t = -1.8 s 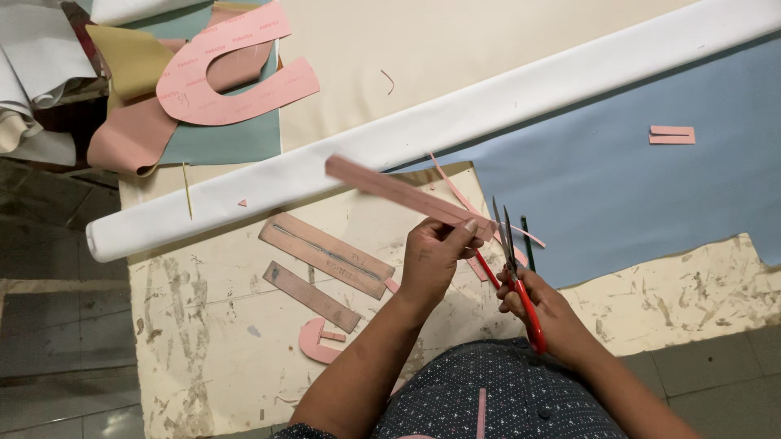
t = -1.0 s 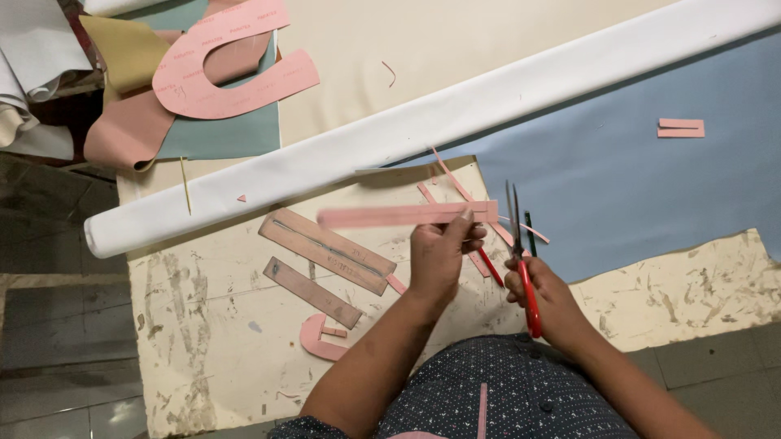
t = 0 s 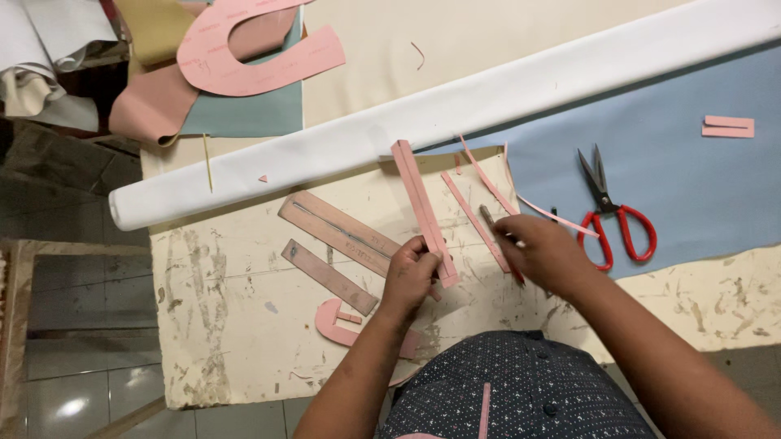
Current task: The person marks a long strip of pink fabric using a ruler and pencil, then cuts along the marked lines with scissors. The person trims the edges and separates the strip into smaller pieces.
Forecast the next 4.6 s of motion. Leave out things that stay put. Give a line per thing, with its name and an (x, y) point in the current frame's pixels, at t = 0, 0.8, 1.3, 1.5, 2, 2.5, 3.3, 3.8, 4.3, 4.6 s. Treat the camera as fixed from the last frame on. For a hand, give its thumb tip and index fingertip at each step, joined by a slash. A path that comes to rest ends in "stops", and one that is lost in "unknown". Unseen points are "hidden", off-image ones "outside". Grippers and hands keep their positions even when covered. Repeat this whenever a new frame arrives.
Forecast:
long pink strip with marked centre line: (425, 213) (410, 222) (429, 212) (441, 212) (446, 209) (439, 201) (432, 201) stops
narrow straight pink strip: (475, 221) (418, 197) (423, 198) (433, 198) (437, 202) (434, 196) stops
thin curved pink offcut: (547, 213) (525, 200) stops
left hand: (436, 255)/(445, 247) (414, 237)/(417, 223) (428, 223)/(437, 218) (439, 224)/(448, 219) (447, 213)/(454, 213) (443, 204)/(447, 202) (438, 203)/(445, 199) stops
right hand: (500, 242)/(499, 232) (442, 200)/(448, 195) (449, 233)/(456, 221) (458, 229)/(461, 219) (454, 233)/(461, 218) (458, 238)/(461, 236) (450, 242)/(450, 219) (453, 240)/(448, 211) stops

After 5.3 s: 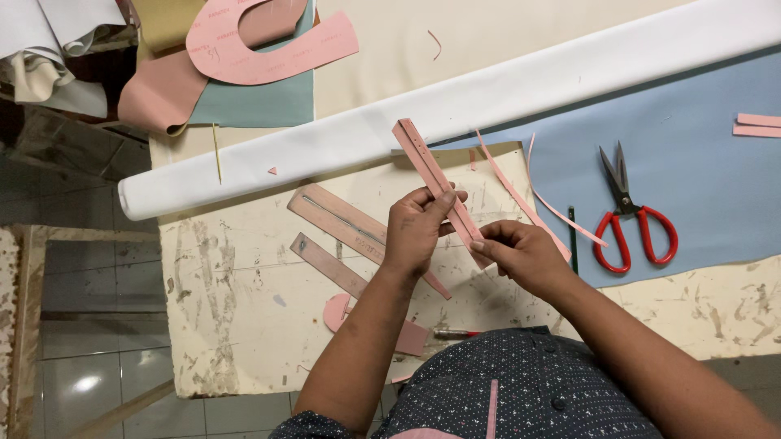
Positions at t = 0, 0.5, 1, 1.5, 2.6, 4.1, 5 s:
long pink strip with marked centre line: (444, 194) (440, 192) (408, 170) (387, 197) (439, 213) (431, 217) (397, 287)
red-handled scissors: (627, 209) (627, 209) (626, 209) (644, 208) (541, 236) (596, 202) (609, 209)
narrow straight pink strip: (448, 193) (445, 196) (475, 197) stops
red-handled craft knife: (461, 333) (461, 333) (461, 333) (461, 333) (461, 333) (461, 333) (490, 425)
left hand: (448, 193)/(457, 189) (444, 190)/(450, 186) (418, 183)/(406, 190) (421, 177)/(415, 176) (466, 191)/(480, 185) (469, 205)/(472, 197) (420, 281)/(415, 287)
right hand: (478, 244)/(476, 243) (494, 228)/(485, 226) (611, 238)/(650, 223) (624, 243)/(648, 226) (539, 261)/(530, 252) (586, 236)/(614, 225) (512, 350)/(521, 342)

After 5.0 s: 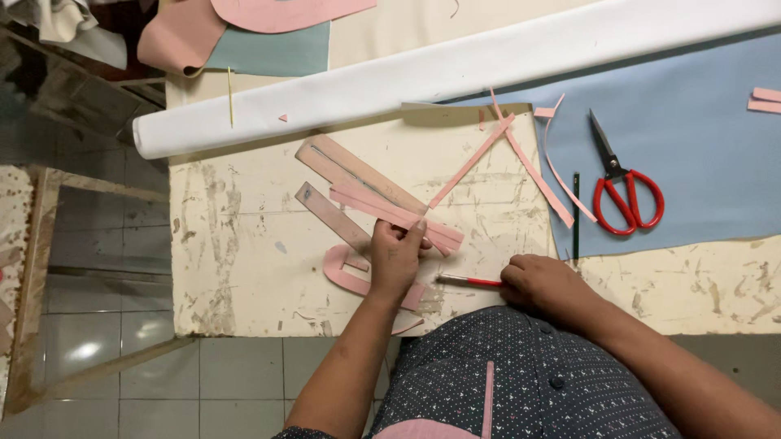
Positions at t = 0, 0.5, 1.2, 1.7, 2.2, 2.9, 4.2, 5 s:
long pink strip with marked centre line: (397, 217) (489, 198) (503, 178) (489, 176) (496, 182) (501, 179) (537, 100) (550, 82)
narrow straight pink strip: (471, 162) (471, 162) (471, 162) (466, 136) (476, 122) stops
red-handled craft knife: (476, 282) (525, 219) (521, 174) (533, 143) (522, 138) (555, 167) outside outside
left hand: (420, 218)/(415, 225) (494, 210)/(495, 217) (460, 153)/(456, 138) (450, 166)/(449, 155) (484, 197)/(470, 188) (490, 205)/(491, 196) (522, 52)/(532, 53) (550, 79)/(558, 80)
right hand: (506, 295)/(516, 287) (534, 246)/(528, 238) (513, 239)/(517, 250) (515, 214)/(528, 210) (499, 225)/(499, 208) (536, 217)/(525, 203) (553, 179)/(546, 195) (550, 179)/(537, 185)

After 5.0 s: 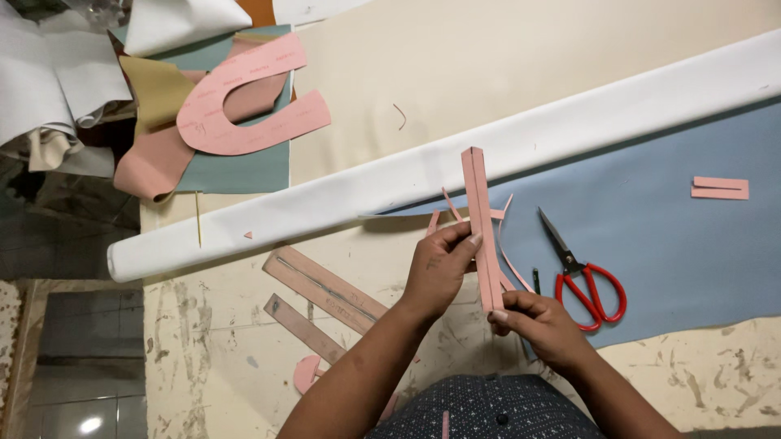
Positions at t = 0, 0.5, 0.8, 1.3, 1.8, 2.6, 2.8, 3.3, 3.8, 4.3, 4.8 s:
long pink strip with marked centre line: (482, 229) (487, 224) (484, 225) (485, 268) (502, 293) (499, 297) (499, 299) (497, 300) stops
left hand: (478, 236)/(489, 229) (482, 249)/(489, 237) (481, 251)/(488, 239) (475, 248)/(480, 239) (496, 281)/(499, 261) (499, 286)/(496, 266) (497, 288)/(494, 267) (497, 290)/(492, 269) (495, 291)/(489, 267) stops
right hand: (499, 312)/(489, 313) (497, 311)/(489, 311) (505, 311)/(496, 304) (505, 344)/(515, 352) (519, 283)/(508, 279) (516, 287)/(504, 285) (516, 289)/(506, 286) (512, 291)/(504, 287) stops

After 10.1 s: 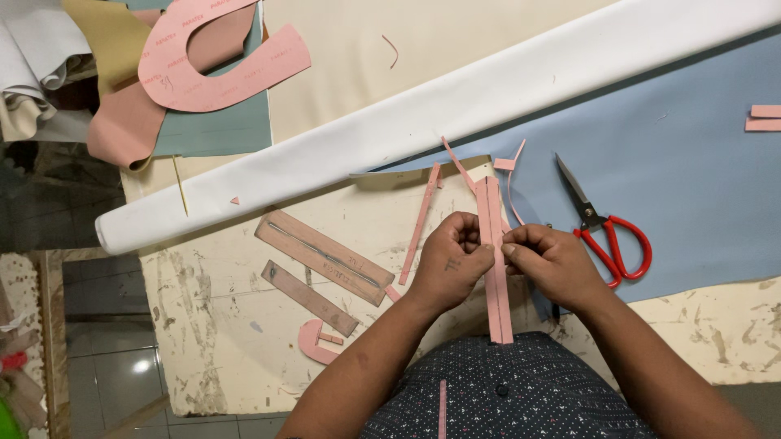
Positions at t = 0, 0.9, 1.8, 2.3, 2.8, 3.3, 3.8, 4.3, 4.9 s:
long pink strip with marked centre line: (495, 260) (499, 260) (564, 232) (463, 155) (445, 104) (488, 67) (487, 82) stops
red-handled scissors: (593, 219) (593, 219) (593, 219) (595, 217) (630, 213) (547, 258) (540, 249) stops
left hand: (492, 248)/(489, 228) (495, 248)/(492, 228) (526, 288)/(518, 299) (474, 231)/(484, 210) (469, 190)/(476, 176) (504, 173)/(509, 141) (507, 182)/(506, 149) stops
right hand: (508, 249)/(502, 248) (512, 249)/(505, 247) (608, 161)/(596, 163) (583, 251)/(618, 223) (625, 253)/(604, 239) (549, 291)/(524, 262) (541, 291)/(522, 263) stops

